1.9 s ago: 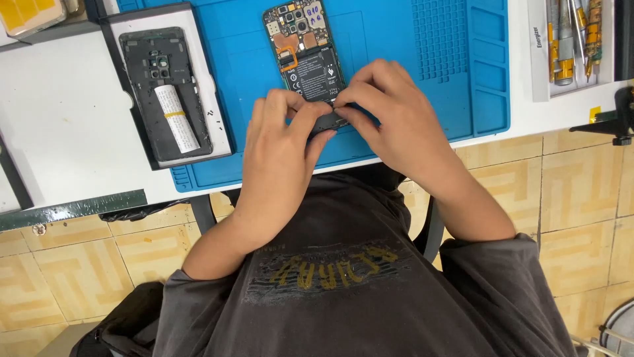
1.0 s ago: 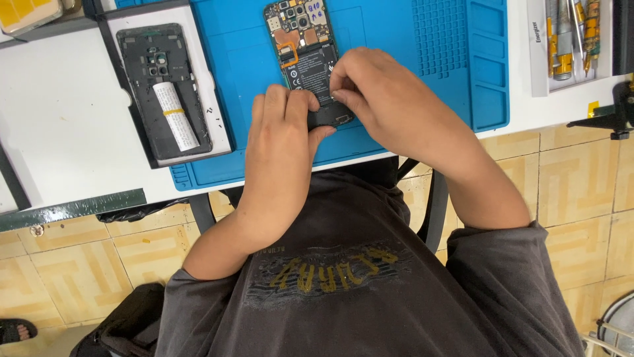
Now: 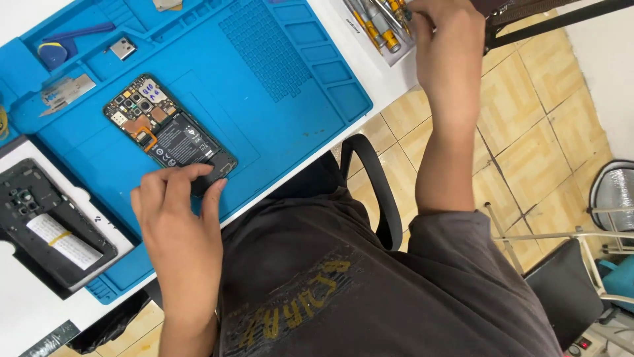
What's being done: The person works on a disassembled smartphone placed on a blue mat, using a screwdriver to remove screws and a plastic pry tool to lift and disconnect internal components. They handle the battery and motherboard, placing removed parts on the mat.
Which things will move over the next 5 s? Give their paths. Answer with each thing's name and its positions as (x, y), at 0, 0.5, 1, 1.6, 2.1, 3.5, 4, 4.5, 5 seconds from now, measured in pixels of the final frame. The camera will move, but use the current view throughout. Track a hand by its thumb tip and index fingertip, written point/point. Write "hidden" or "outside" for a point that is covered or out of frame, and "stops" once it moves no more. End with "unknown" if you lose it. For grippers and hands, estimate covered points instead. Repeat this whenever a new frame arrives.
small black plastic speaker cover: (212, 175) (202, 177) (197, 164) (199, 163) (200, 164) (207, 160) (210, 161) (208, 163) (211, 190)
orange patterned pry tool with green collar: (399, 10) (388, 34) (373, 66) (261, 105) (259, 107) (268, 105) (270, 113) (273, 115) (258, 114)
left hand: (223, 184)/(206, 172) (212, 185)/(191, 173) (205, 176)/(188, 159) (209, 178)/(188, 160) (207, 179)/(189, 161) (222, 170)/(206, 146) (226, 172)/(207, 148) (216, 171)/(210, 155) (222, 202)/(222, 201)
right hand: (421, 17)/(412, 20) (408, 22)/(410, 18) (355, 75)/(352, 73) (222, 129)/(228, 120) (220, 130)/(227, 122) (229, 131)/(236, 122) (230, 136)/(237, 127) (227, 137)/(237, 128) (219, 139)/(229, 131)

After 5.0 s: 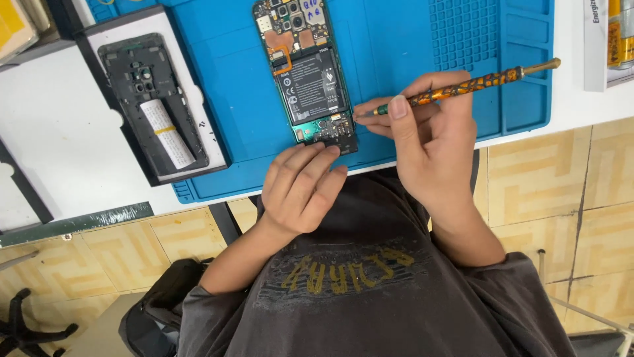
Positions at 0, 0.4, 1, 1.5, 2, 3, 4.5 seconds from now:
small black plastic speaker cover: (335, 146) (322, 169) (172, 149) (154, 136) (149, 163) (169, 153) (304, 139)
orange patterned pry tool with green collar: (460, 88) (453, 115) (441, 111) (442, 81) (440, 80) outside outside
left hand: (339, 164)/(344, 164) (324, 172)/(325, 167) (167, 151)/(128, 141) (152, 136)/(129, 123) (140, 169)/(103, 128) (184, 159)/(147, 136) (286, 145)/(287, 126)
right hand: (394, 101)/(404, 93) (390, 123)/(400, 114) (385, 119)/(398, 111) (390, 119)/(394, 99) (390, 119)/(394, 91) outside (322, 128)/(320, 123)

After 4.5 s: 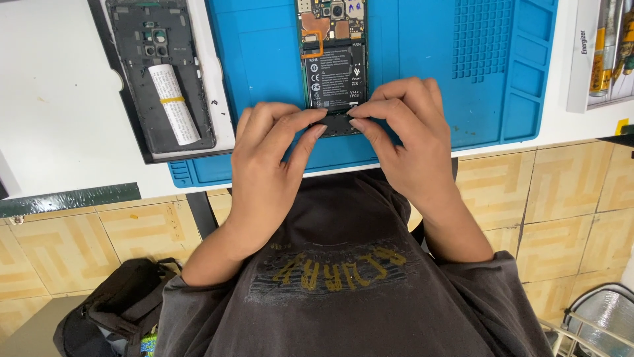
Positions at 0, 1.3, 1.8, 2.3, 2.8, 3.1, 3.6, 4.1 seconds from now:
small black plastic speaker cover: (337, 125) (338, 121) (342, 118) (341, 125) (344, 132) (351, 131) (346, 121) (340, 115)
left hand: (320, 129)/(323, 109) (330, 140)/(329, 118) (332, 138)/(333, 117) (335, 137)/(335, 127) (336, 144)/(322, 127) (337, 149)/(328, 131) (330, 143)/(329, 115) (340, 144)/(316, 100)
right hand: (354, 116)/(354, 111) (350, 121)/(348, 111) (352, 151)/(353, 121) (365, 159)/(342, 148) (369, 156)/(368, 137) (381, 142)/(378, 122) outside outside

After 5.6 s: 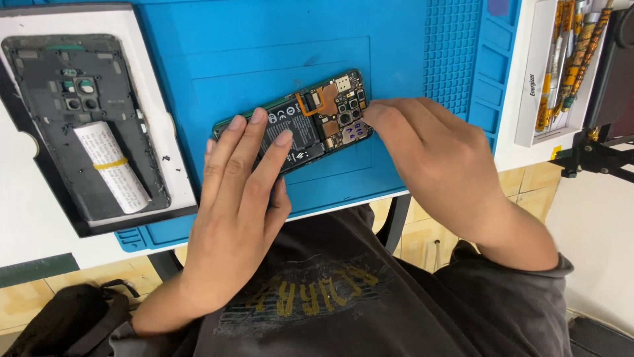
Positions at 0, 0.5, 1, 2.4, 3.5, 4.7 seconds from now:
opened smartphone with exposed battery and motherboard: (292, 125) (293, 126) (291, 126) (292, 126) (286, 143) (282, 139)
orange patterned pry tool with green collar: (587, 58) (587, 58) (587, 58) (587, 58) hidden (438, 174)
left hand: (277, 177)/(288, 138) (275, 178)/(282, 144) (276, 179)/(279, 146) (278, 178)/(279, 147) (320, 200)/(341, 125) (331, 163)/(311, 108)
right hand: (388, 117)/(374, 116) (368, 120)/(364, 122) (366, 123)/(373, 127) (362, 122)/(370, 143) unknown

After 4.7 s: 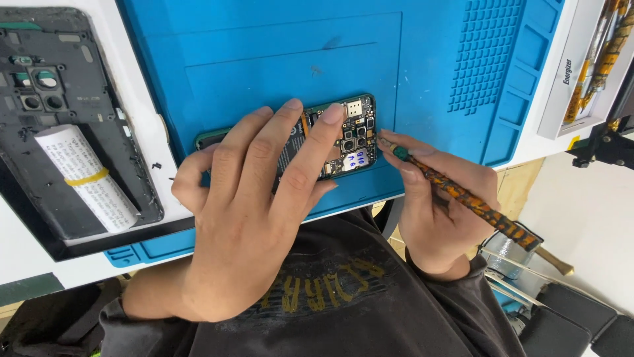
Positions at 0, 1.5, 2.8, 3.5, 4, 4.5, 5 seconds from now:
opened smartphone with exposed battery and motherboard: (287, 146) (288, 142) (301, 146) (292, 154) (292, 154) (297, 163) (306, 126)
small black plastic speaker cover: hidden hidden hidden (223, 189) (223, 189) (255, 196) (284, 203)
orange patterned pry tool with green collar: (474, 202) (497, 174) (511, 130) (555, 182) (577, 163) (589, 72) (593, 64)
left hand: (344, 176)/(329, 122) (344, 178)/(325, 120) (416, 142)/(406, 160) (223, 226)/(217, 240) outside (303, 231)/(301, 204) (330, 181)/(283, 164)
right hand: (408, 168)/(410, 149) (421, 145)/(432, 140) (455, 148)/(459, 138) (499, 169)/(493, 152) (529, 167)/(520, 178) (562, 87)/(570, 103) unknown

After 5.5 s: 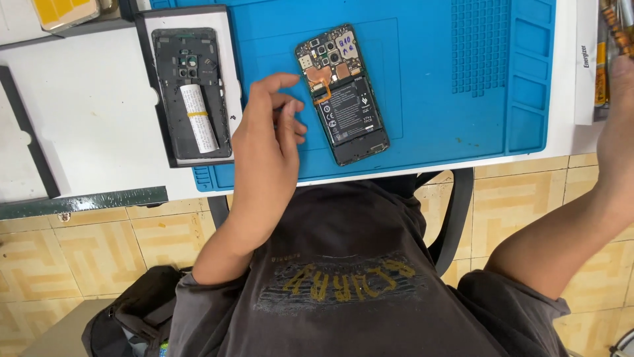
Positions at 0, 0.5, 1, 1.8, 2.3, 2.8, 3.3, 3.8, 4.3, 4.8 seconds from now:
opened smartphone with exposed battery and motherboard: (342, 94) (342, 94) (331, 94) (331, 93) (326, 94) (325, 95) (327, 97) (342, 100) stops
small black plastic speaker cover: (361, 149) (361, 149) (349, 147) (353, 145) (339, 149) (340, 147) (342, 147) (351, 155) (352, 152) (353, 151)
orange patterned pry tool with green collar: (617, 28) (593, 36) stops
left hand: (291, 105)/(294, 82) (303, 120)/(295, 89) (296, 119)/(288, 88) (307, 120)/(286, 87) (300, 121)/(273, 83) (300, 119)/(272, 83) (372, 141)/(275, 82) (351, 148)/(245, 78) (354, 146)/(263, 77) (374, 161)/(295, 87)
right hand: (614, 63)/outside (561, 92)/(560, 89) (316, 146)/(352, 105) (324, 140)/(349, 99) (303, 80)/(302, 74) (291, 75)/(300, 84) (303, 76)/(312, 82) (315, 79)/(313, 74) (357, 40)/(361, 42) (373, 74)/(370, 70)

